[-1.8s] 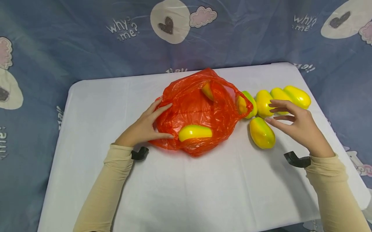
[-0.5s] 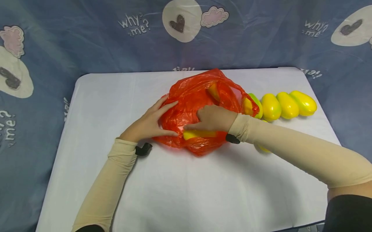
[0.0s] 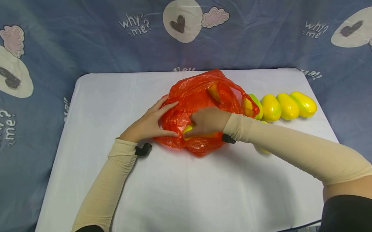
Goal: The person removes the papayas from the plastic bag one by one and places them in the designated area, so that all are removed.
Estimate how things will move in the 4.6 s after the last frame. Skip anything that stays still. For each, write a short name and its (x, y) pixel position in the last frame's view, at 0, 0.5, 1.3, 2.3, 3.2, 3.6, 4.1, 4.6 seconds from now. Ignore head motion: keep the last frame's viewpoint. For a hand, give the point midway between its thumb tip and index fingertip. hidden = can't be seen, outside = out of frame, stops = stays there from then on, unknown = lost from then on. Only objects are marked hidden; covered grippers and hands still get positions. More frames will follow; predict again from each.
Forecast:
yellow-green papaya: (196, 133) (196, 131) (199, 127) (200, 125) (202, 120) (204, 116) (211, 111) (219, 107)
right hand: (186, 133) (185, 131) (186, 123) (189, 125) (192, 119) (196, 115) (205, 111) (215, 107)

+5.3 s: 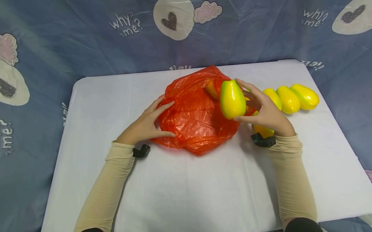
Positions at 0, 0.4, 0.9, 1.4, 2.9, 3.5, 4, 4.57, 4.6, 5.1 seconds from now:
yellow-green papaya: (232, 99) (248, 97) (265, 99) (282, 104) (289, 131) stops
right hand: (229, 99) (245, 98) (262, 100) (279, 107) (284, 130) (281, 130) stops

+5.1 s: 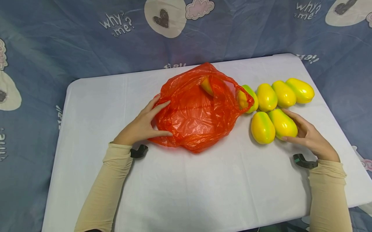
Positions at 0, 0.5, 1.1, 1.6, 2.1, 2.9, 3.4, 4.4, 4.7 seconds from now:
yellow-green papaya: (209, 86) (209, 86) (209, 86) (209, 86) (209, 86) (209, 86) hidden hidden (200, 94)
right hand: (276, 125) (275, 124) (285, 120) (280, 109) (238, 100) (194, 102) (186, 101) (200, 87) (190, 94)

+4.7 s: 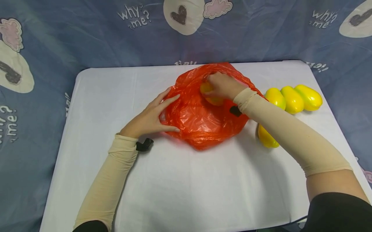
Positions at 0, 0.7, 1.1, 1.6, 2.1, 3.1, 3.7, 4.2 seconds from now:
yellow-green papaya: (212, 93) (198, 100) (196, 102) (197, 108) (199, 109) (211, 101) (228, 100) (250, 96)
right hand: (201, 92) (189, 99) (188, 104) (187, 110) (189, 109) (206, 101) (224, 99) (246, 96)

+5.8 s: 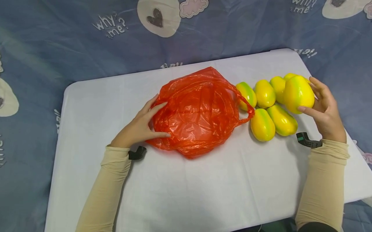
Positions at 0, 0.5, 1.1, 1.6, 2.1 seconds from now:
yellow-green papaya: (298, 94) (305, 100) (308, 112) (300, 117) (300, 117)
right hand: (296, 95) (302, 101) (304, 113) (296, 116) (295, 115)

